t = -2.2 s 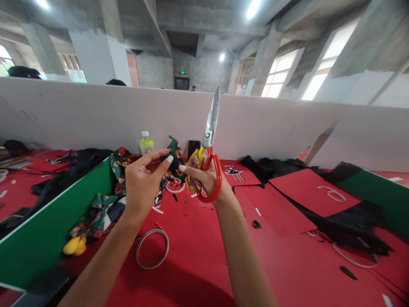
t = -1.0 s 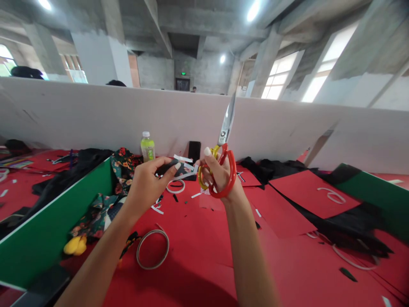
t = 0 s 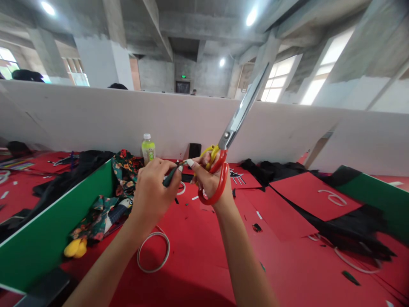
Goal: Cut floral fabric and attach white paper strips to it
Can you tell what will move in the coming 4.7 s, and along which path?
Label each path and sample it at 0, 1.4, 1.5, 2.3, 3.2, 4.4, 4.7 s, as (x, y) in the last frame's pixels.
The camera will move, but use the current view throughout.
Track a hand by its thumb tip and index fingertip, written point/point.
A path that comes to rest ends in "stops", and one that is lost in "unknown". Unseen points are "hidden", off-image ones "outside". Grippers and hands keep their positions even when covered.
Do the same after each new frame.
scissors with red and yellow handles: (226, 142) (210, 142) (207, 142) (201, 147) (206, 147) (166, 170) (164, 173)
green floral fabric cutout: (173, 173) (176, 178) (176, 180) (174, 179) (180, 176) (147, 149) (141, 151)
left hand: (180, 170)/(178, 173) (180, 168)/(185, 170) (180, 168)/(184, 170) (176, 168)/(179, 174) (179, 165)/(178, 169) (128, 143)/(135, 145) (124, 144)/(130, 146)
right hand: (191, 160)/(206, 162) (185, 166)/(198, 166) (185, 167)/(196, 166) (181, 172)/(194, 169) (184, 167)/(199, 167) (167, 202)/(163, 191) (166, 208)/(160, 196)

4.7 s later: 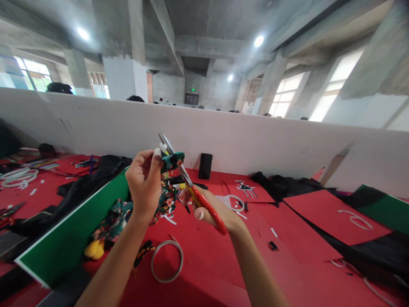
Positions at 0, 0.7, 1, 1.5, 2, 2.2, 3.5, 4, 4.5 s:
scissors with red and yellow handles: (190, 181) (190, 182) (189, 183) (187, 185) (185, 183) (189, 184) hidden (328, 280) (309, 269)
green floral fabric cutout: (173, 160) (178, 162) (180, 165) (182, 166) (179, 165) (182, 166) (213, 265) stops
left hand: (158, 153)/(160, 155) (162, 153)/(163, 157) (164, 155)/(164, 161) (164, 156)/(164, 163) (163, 155)/(163, 160) (167, 156)/(169, 160) (217, 236)/(214, 235) (208, 236)/(207, 236) (201, 228)/(199, 222)
right hand: (197, 213)/(183, 203) (198, 210)/(181, 204) (197, 207)/(181, 205) (195, 196)/(190, 216) (185, 193)/(181, 213) (192, 195)/(180, 210) unknown

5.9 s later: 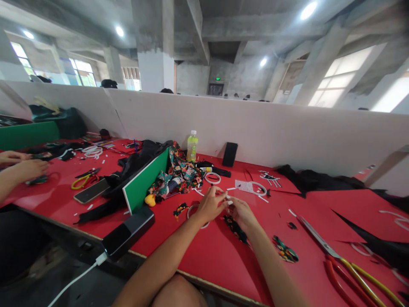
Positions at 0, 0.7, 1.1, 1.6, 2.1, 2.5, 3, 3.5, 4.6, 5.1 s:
left hand: (231, 203)/(230, 193) (224, 196)/(226, 198) (227, 198)/(227, 199) (227, 198)/(224, 202) (229, 201)/(226, 204) (230, 202)/(228, 204) (228, 202)/(226, 206) (230, 204)/(230, 208) (229, 205)/(230, 209) (221, 198)/(225, 200)
right hand: (228, 197)/(227, 198) (225, 199)/(224, 203) (228, 197)/(227, 203) (227, 201)/(232, 205) (230, 201)/(233, 206) (230, 199)/(236, 205) (230, 201)/(235, 206) (235, 204)/(241, 208) (234, 208)/(236, 212) (235, 207)/(237, 212)

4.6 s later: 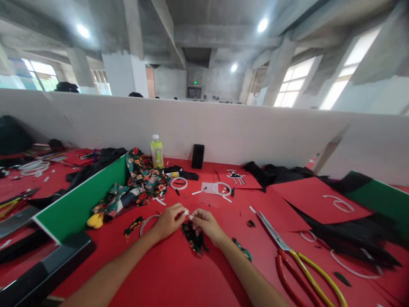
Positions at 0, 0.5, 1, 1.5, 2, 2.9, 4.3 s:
green floral fabric cutout: (194, 237) (194, 237) (194, 237) (194, 237) (194, 237) (194, 237) (192, 223)
left hand: (186, 213)/(188, 217) (179, 206)/(184, 208) (180, 206)/(184, 207) (176, 205)/(180, 207) (178, 200)/(179, 196) (172, 199)/(174, 193) (188, 223)/(190, 208)
right hand: (188, 216)/(192, 219) (188, 215)/(193, 219) (186, 216)/(191, 218) (186, 214)/(191, 217) (189, 212)/(192, 215) (200, 204)/(202, 208) (195, 227)/(190, 211)

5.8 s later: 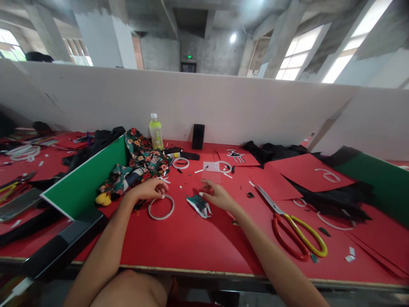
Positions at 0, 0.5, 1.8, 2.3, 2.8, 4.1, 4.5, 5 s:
green floral fabric cutout: (199, 206) (199, 206) (199, 206) (199, 206) (199, 206) (200, 190) stops
thin roll of white tape: (161, 206) (185, 201) (207, 178) (216, 172) (238, 181) (236, 186) stops
white paper tape strip: hidden hidden hidden hidden (198, 172) (190, 169) (191, 168) (187, 181)
left hand: (165, 198)/(167, 192) (180, 189)/(186, 177) (192, 179)/(194, 181) (205, 181)/(208, 183) (193, 178)/(191, 175) (194, 193)/(192, 173) (193, 188)/(188, 172) (187, 180)/(179, 185)
right hand: (203, 194)/(199, 183) (188, 197)/(184, 197) (204, 187)/(198, 186) (219, 174)/(214, 176) (218, 181)/(217, 175) (202, 194)/(199, 177) (201, 188)/(198, 181) (201, 189)/(200, 179)

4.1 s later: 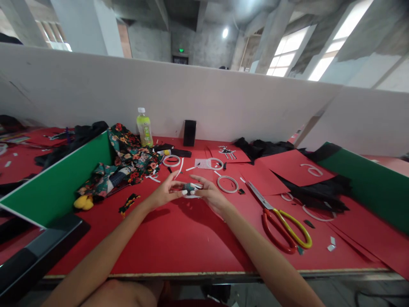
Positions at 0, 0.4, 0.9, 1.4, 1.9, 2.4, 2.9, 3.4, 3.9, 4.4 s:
white paper tape strip: (180, 167) (181, 166) (177, 180) (182, 184) (182, 184) (182, 185) (186, 186) (187, 183) (191, 186) (192, 188)
left hand: (185, 192)/(182, 172) (183, 187)/(179, 170) (176, 179)/(168, 184) (185, 186)/(176, 186) (185, 186)/(176, 185) (185, 185)/(176, 186) (187, 190)/(181, 190) (180, 185)/(179, 187) (182, 189)/(184, 190) (182, 188)/(182, 189)
right hand: (193, 193)/(189, 175) (192, 187)/(188, 180) (192, 188)/(190, 177) (192, 190)/(189, 177) (192, 188)/(189, 177) (192, 188)/(189, 177) (192, 186)/(191, 176) (195, 185)/(192, 177) (190, 191)/(189, 176) (190, 193)/(189, 178)

